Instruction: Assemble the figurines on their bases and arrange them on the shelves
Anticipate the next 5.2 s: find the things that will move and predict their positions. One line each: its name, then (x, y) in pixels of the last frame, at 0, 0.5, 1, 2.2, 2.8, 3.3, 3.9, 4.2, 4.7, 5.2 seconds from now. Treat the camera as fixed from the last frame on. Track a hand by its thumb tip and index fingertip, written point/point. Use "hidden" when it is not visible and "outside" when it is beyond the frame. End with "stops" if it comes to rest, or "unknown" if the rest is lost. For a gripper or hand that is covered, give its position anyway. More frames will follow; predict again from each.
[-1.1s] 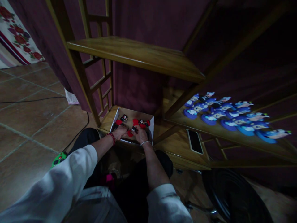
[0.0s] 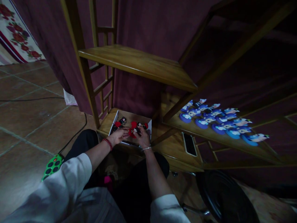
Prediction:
black-haired figurine with pale face: (136, 131) (138, 128) (131, 125) (124, 129) (126, 131) (131, 132) (127, 132) (124, 131) (124, 132) (122, 133)
round red base: (131, 133) (131, 129) (122, 125) (112, 128) (113, 129) (116, 130) (115, 131) (113, 130) (113, 133) (112, 134)
left hand: (130, 132)/(130, 129) (130, 129)/(130, 125) (119, 125)/(122, 121) (106, 127)/(111, 121) (107, 126)/(113, 122) (111, 129)/(116, 124) (111, 130)/(115, 126) (109, 129)/(112, 127) (110, 131)/(114, 130) (111, 135)/(112, 134)
right hand: (134, 132)/(136, 128) (137, 131)/(140, 125) (129, 129)/(132, 119) (117, 131)/(122, 125) (118, 134)/(123, 127) (122, 135)/(126, 127) (123, 135)/(123, 128) (120, 133)/(118, 127) (119, 134)/(116, 128) (118, 136)/(114, 131)

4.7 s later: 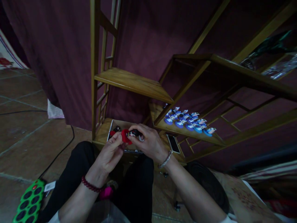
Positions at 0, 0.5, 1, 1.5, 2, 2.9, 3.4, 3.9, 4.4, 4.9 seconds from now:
black-haired figurine with pale face: (134, 134) (132, 134) (130, 134) (126, 129) (125, 130) (127, 128) (134, 117) (143, 100) (141, 66) (127, 57)
round red base: (125, 136) (125, 137) (124, 137) (122, 134) (123, 136) (126, 136) (134, 126) (139, 111) (138, 81) (127, 69)
left hand: (123, 135)/(124, 134) (124, 137)/(124, 137) (123, 136)/(123, 135) (119, 133)/(120, 129) (120, 136)/(120, 132) (123, 135)/(124, 129) (132, 124)/(132, 118) (139, 107)/(139, 101) (136, 78)/(134, 74) (121, 74)/(125, 68)
right hand: (130, 136)/(128, 132) (130, 137)/(127, 134) (128, 136)/(125, 132) (126, 133)/(122, 125) (125, 134)/(123, 126) (128, 134)/(126, 119) (133, 131)/(134, 116) (137, 115)/(138, 103) (134, 85)/(139, 70) (124, 72)/(129, 65)

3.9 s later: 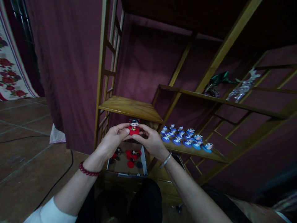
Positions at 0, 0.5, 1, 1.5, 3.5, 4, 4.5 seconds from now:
black-haired figurine with pale face: (134, 125) (131, 103) (124, 94) (121, 93) hidden (118, 95) (118, 95)
round red base: (134, 133) (131, 110) (123, 100) (120, 98) hidden (118, 100) (118, 100)
left hand: (132, 130)/(133, 124) (129, 109)/(128, 106) (119, 105)/(121, 101) (124, 107)/(121, 102) (125, 101)/(120, 102) (125, 101)/(119, 103) (122, 102)/(118, 103)
right hand: (132, 136)/(133, 126) (128, 113)/(131, 101) (121, 102)/(125, 96) (118, 99)/(123, 96) unknown

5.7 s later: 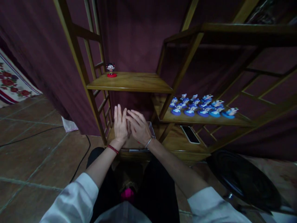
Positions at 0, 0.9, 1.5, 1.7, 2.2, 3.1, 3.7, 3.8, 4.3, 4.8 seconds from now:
left hand: (128, 120)/(126, 109) (130, 146)/(131, 145) (130, 146)/(129, 143) (131, 146)/(129, 142) (131, 146)/(130, 142) (131, 146)/(130, 145) (135, 144)/(135, 140) (137, 145)/(135, 138) (137, 145)/(135, 138) (138, 142)/(135, 137)
right hand: (131, 123)/(124, 117) (144, 145)/(142, 143) (142, 143)/(140, 139) (140, 143)/(139, 141) (140, 138)/(141, 137) (141, 136)/(141, 134) stops

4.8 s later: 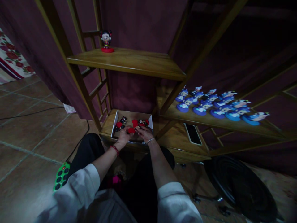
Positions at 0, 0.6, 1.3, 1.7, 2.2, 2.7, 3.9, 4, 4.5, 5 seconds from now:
black-haired figurine in red outfit: (138, 128) (137, 128) (137, 128) (136, 128) (135, 129) (135, 129) (133, 130) (133, 129) (121, 123) (104, 111)
round red base: (131, 131) (131, 130) (131, 132) (131, 132) (130, 132) (130, 133) (123, 136) (120, 136) (85, 131) hidden
left hand: (133, 134)/(131, 129) (134, 133)/(132, 125) (133, 135)/(132, 128) (133, 135)/(132, 128) (132, 134)/(132, 130) (132, 134)/(133, 131) (132, 136)/(131, 130) (131, 135)/(131, 129) (118, 128)/(122, 120) (95, 120)/(104, 109)
right hand: (136, 128)/(137, 127) (136, 130)/(137, 126) (136, 131)/(137, 126) (135, 131)/(136, 126) (134, 131)/(135, 126) (134, 132)/(135, 126) (135, 133)/(134, 125) (135, 132)/(134, 124) (125, 124)/(124, 115) (108, 115)/(105, 100)

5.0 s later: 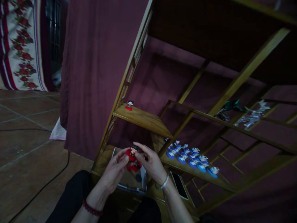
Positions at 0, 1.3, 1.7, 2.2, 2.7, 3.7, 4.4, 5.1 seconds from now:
black-haired figurine in red outfit: (134, 151) (146, 125) (150, 121) (152, 114) (149, 113) (143, 109) (141, 108) (140, 109)
round red base: (130, 155) (142, 129) (146, 125) (149, 119) (146, 117) (140, 112) stops
left hand: (130, 156)/(131, 149) (143, 131)/(140, 126) (147, 127)/(145, 123) (144, 122)/(147, 117) (144, 122)/(146, 118) (151, 123)/(140, 114) (153, 122)/(140, 114) (151, 120)/(142, 114)
right hand: (136, 154)/(133, 143) (143, 134)/(143, 117) (148, 130)/(148, 114) (150, 122)/(150, 109) (146, 119)/(148, 110) (140, 113)/(144, 103) (139, 112)/(142, 102) (138, 112)/(142, 102)

